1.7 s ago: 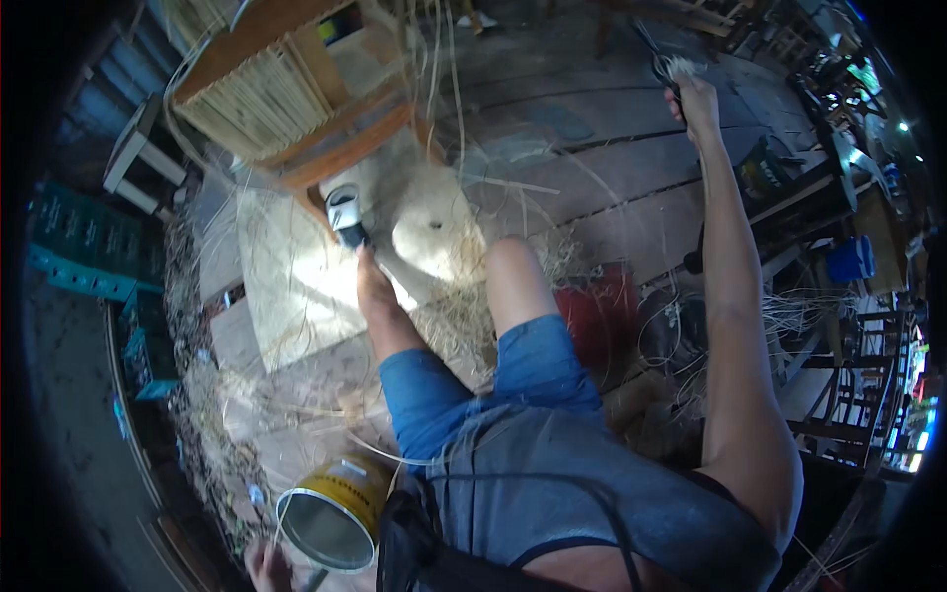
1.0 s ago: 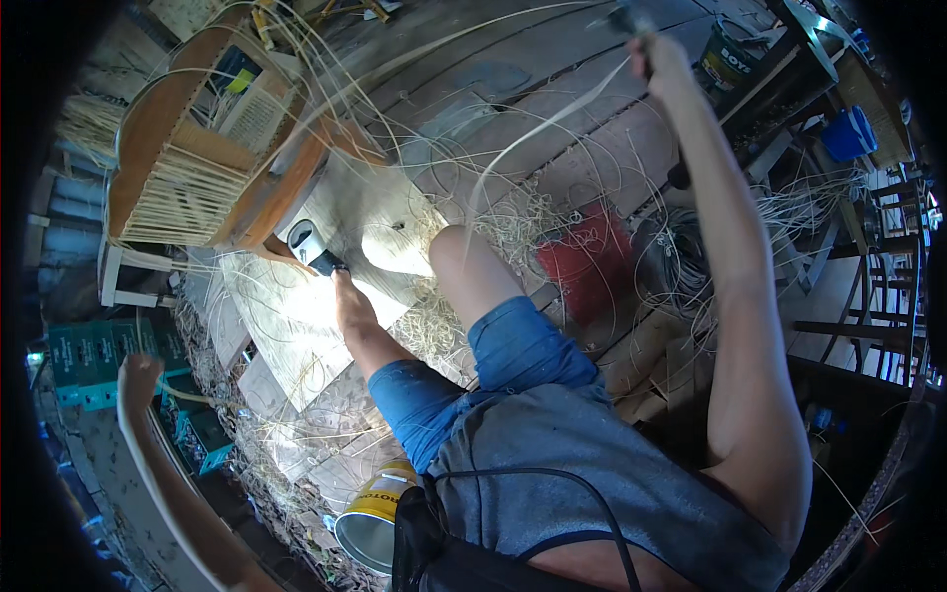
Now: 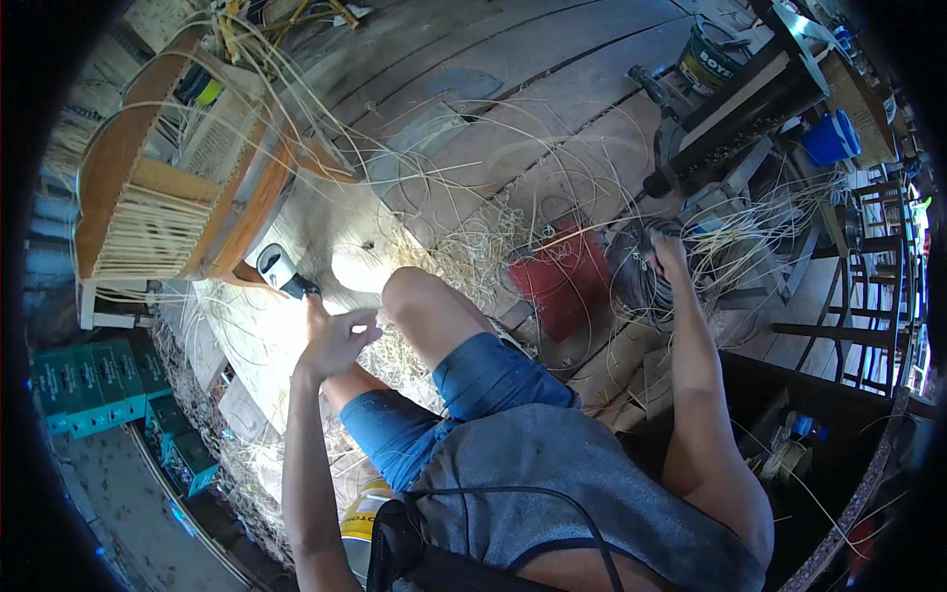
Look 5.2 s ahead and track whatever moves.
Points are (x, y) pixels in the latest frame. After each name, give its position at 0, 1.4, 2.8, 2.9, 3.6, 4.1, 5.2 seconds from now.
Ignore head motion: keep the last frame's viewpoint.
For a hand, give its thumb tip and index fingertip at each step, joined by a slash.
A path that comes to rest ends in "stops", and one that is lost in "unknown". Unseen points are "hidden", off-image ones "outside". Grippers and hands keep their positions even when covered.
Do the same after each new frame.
black-handled knife: (653, 252) (448, 298) (582, 57) (563, 118) (397, 226) (420, 177) (559, 26)
long thin rattan strip: (511, 259) (387, 309) (283, 399) (269, 257) (382, 363) (375, 354) (341, 246)
left hand: (377, 327)/(372, 318) (324, 316)/(319, 308) (302, 452)/(306, 442) (304, 441)/(313, 430) (364, 426)/(372, 431) (349, 436)/(357, 441) (277, 426)/(282, 412)
right hand: (653, 233)/(650, 248) (453, 291)/(452, 311) (616, 68)/(584, 64) (576, 121)/(545, 121) (421, 218)/(398, 234) (442, 175)/(417, 186) (575, 27)/(576, 33)

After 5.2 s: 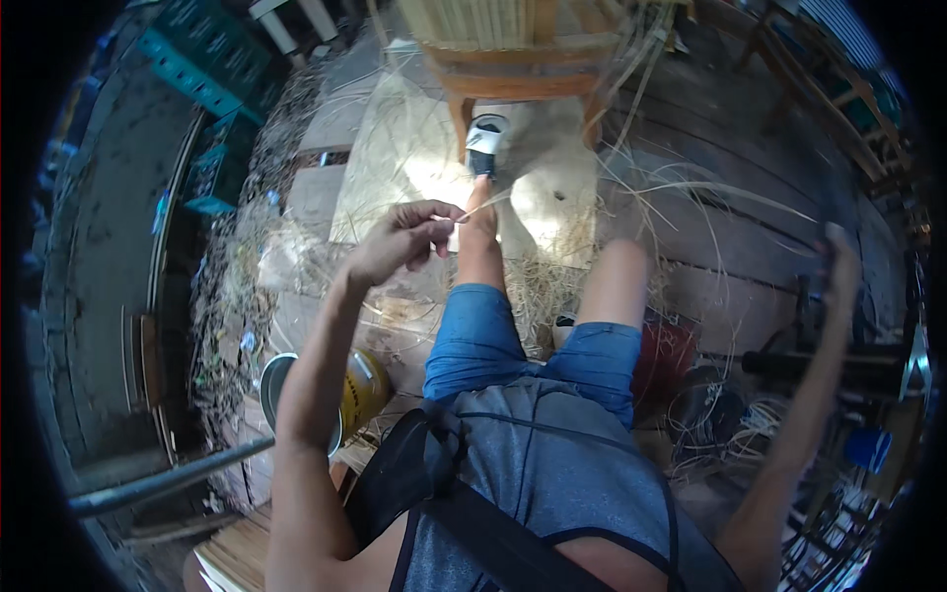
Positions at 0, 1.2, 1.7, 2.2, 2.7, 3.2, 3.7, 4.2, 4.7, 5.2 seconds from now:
black-handled knife: (832, 222) (616, 254) (754, 197) (630, 303) (548, 298) (525, 283) (612, 202) (604, 218) (603, 235) (685, 215)
long thin rattan strip: (651, 186) (555, 301) (613, 253) (582, 252) (548, 321) (534, 310) (553, 297) (604, 260) (599, 277) (621, 283)
left hand: (449, 225)/(461, 221) (577, 275)/(583, 281) (461, 306)/(461, 312) (556, 289)/(565, 285) (553, 320)/(548, 307) (535, 320)/(524, 331) (457, 382)/(455, 389) (588, 281)/(578, 265) (583, 295)/(574, 300) (465, 323)/(462, 298)
right hand: (840, 233)/(833, 234) (652, 273)/(628, 275) (768, 203)/(749, 193) (653, 313)/(643, 318) (563, 311)/(566, 324) (543, 299)/(548, 312) (637, 217)/(621, 232) (630, 238)/(625, 255) (638, 248)/(631, 263) (705, 239)/(697, 246)

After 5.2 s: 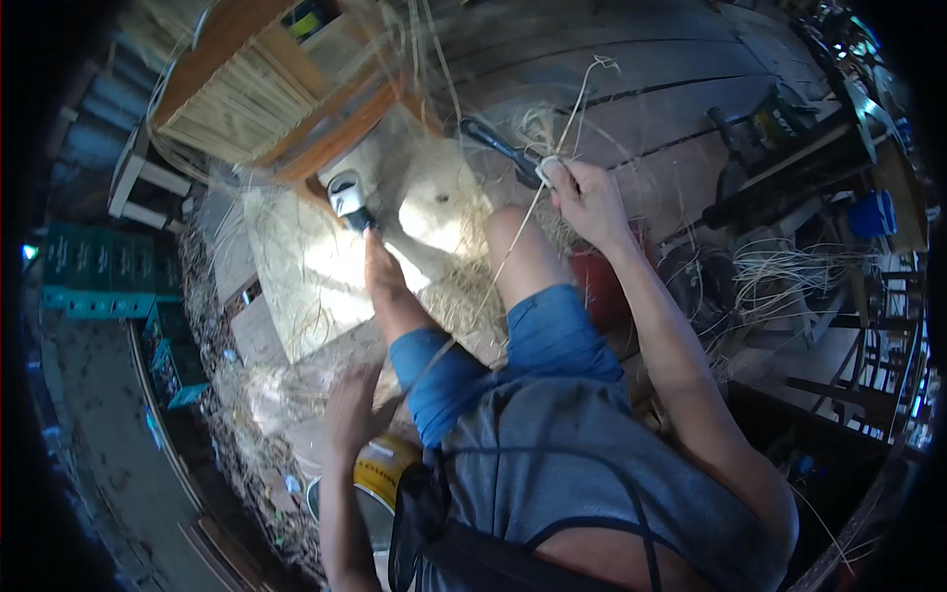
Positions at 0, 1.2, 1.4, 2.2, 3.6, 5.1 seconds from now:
black-handled knife: (518, 158) (484, 225) (488, 239) (495, 201) (499, 230) (495, 234)
long thin rattan strip: (503, 263) (502, 253) (509, 264) (498, 265) (528, 252) (523, 263)
left hand: (402, 389)/(388, 370) (502, 262)/(497, 276) (506, 269)/(500, 287) (459, 305)/(437, 277) (522, 261)/(530, 274) (524, 272)/(510, 290)
right hand: (551, 166)/(552, 175) (517, 236)/(518, 249) (515, 249)/(522, 271) (536, 212)/(545, 235) (533, 244)/(536, 262) (534, 245)/(542, 258)

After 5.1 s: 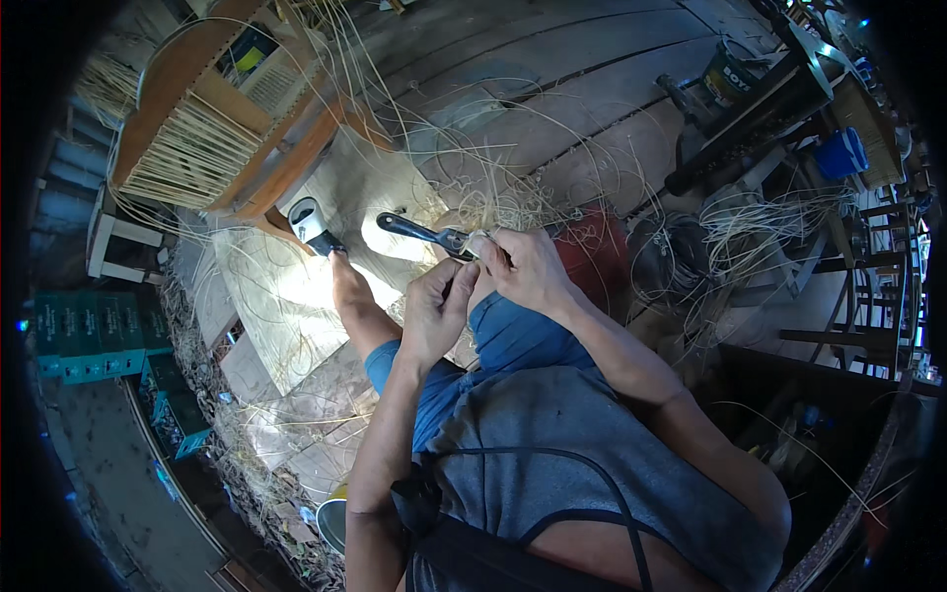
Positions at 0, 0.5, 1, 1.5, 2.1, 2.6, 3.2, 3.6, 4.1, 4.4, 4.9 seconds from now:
black-handled knife: (442, 238) (491, 115) (435, 211) (438, 225) (507, 73) (413, 291) (447, 277) (470, 258) (569, 121) (483, 208) (560, 171)
long thin rattan strip: (473, 262) (474, 243) (464, 238) (468, 237) (350, 334) (411, 274) (422, 264) (419, 283) (497, 196) (433, 277) (329, 178)
left hand: (475, 271)/(465, 291) (425, 368)/(418, 369) (458, 260)/(449, 277) (460, 269)/(454, 291) (354, 393)/(369, 412) (409, 263)/(411, 253) (421, 277)/(430, 279) (391, 279)/(397, 286) (285, 376)/(292, 373) (396, 332)/(397, 322) (317, 335)/(330, 329)
right hand: (481, 243)/(494, 254) (515, 109)/(520, 123) (469, 216)/(477, 229) (469, 229)/(478, 240) (525, 88)/(523, 104) (438, 270)/(440, 287) (477, 268)/(480, 269) (493, 263)/(471, 277) (591, 128)/(565, 145) (499, 186)/(486, 200) (579, 164)/(563, 175)

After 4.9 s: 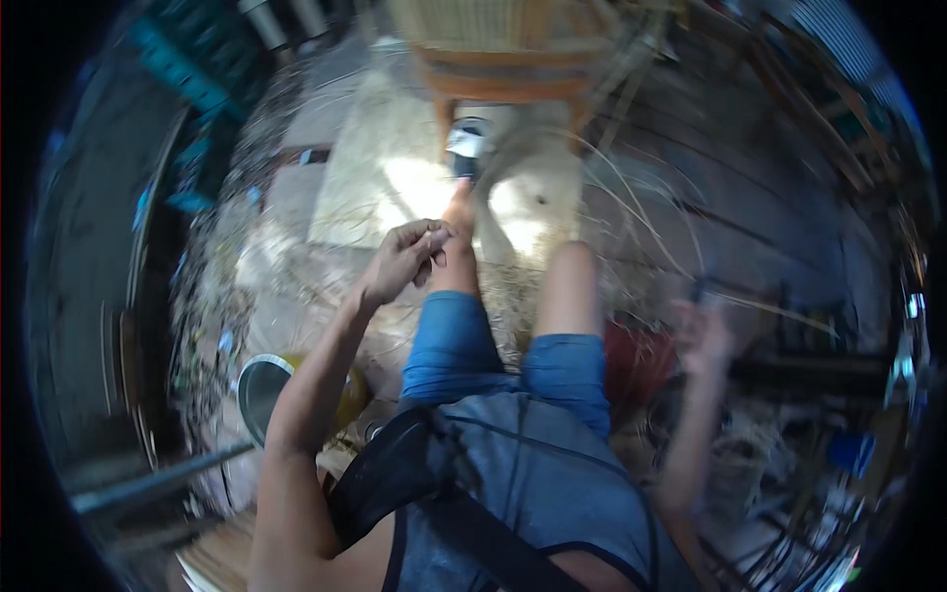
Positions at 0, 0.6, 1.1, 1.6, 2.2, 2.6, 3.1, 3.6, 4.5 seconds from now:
black-handled knife: (701, 296) (857, 301) (593, 255) (631, 299) (609, 304) (578, 293) (567, 294) (696, 228) (605, 273)
long thin rattan strip: (570, 138) (539, 280) (568, 294) (474, 241) (599, 302) (597, 324) (582, 323) (604, 337) (553, 253)
left hand: (444, 235)/(455, 240) (336, 256)/(339, 256) (533, 306)/(537, 310) (439, 212)/(440, 203) (591, 304)/(594, 294) (588, 324)/(585, 309) (575, 328)/(565, 342) (525, 376)/(524, 382) (489, 251)/(492, 259)
right hand: (717, 304)/(700, 300) (855, 312)/(851, 300) (627, 279)/(608, 283) (650, 313)/(633, 314) (630, 325)/(631, 326) (606, 317)/(601, 326) (593, 316)/(592, 333) (717, 252)/(707, 266) (636, 286)/(608, 300)

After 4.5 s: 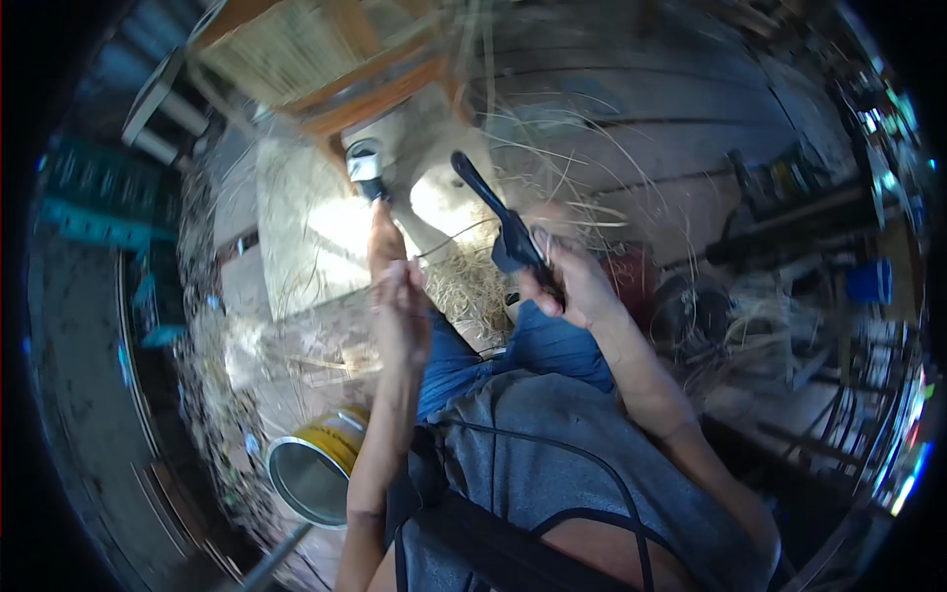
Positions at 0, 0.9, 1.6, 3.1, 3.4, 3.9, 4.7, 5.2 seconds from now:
black-handled knife: (511, 234) (740, 23) (493, 280) (566, 151) (528, 183) (543, 217) (518, 237) (604, 163)
long thin rattan strip: (454, 238) (537, 191) (497, 279) (506, 291) (508, 264) (531, 273) (540, 266) (534, 279)
left hand: (400, 263)/(405, 270) (384, 340)/(387, 329) (482, 288)/(481, 286) (407, 418)/(409, 421) (451, 321)/(441, 293) (504, 300)/(492, 314) (535, 271)/(522, 297) (431, 378)/(415, 390)
right hand: (547, 231)/(526, 258) (737, 23)/(716, 18) (527, 273)/(529, 276) (587, 167)/(585, 191) (572, 195)/(574, 213) (559, 238)/(562, 248) (552, 257)/(554, 266) (637, 182)/(632, 198)

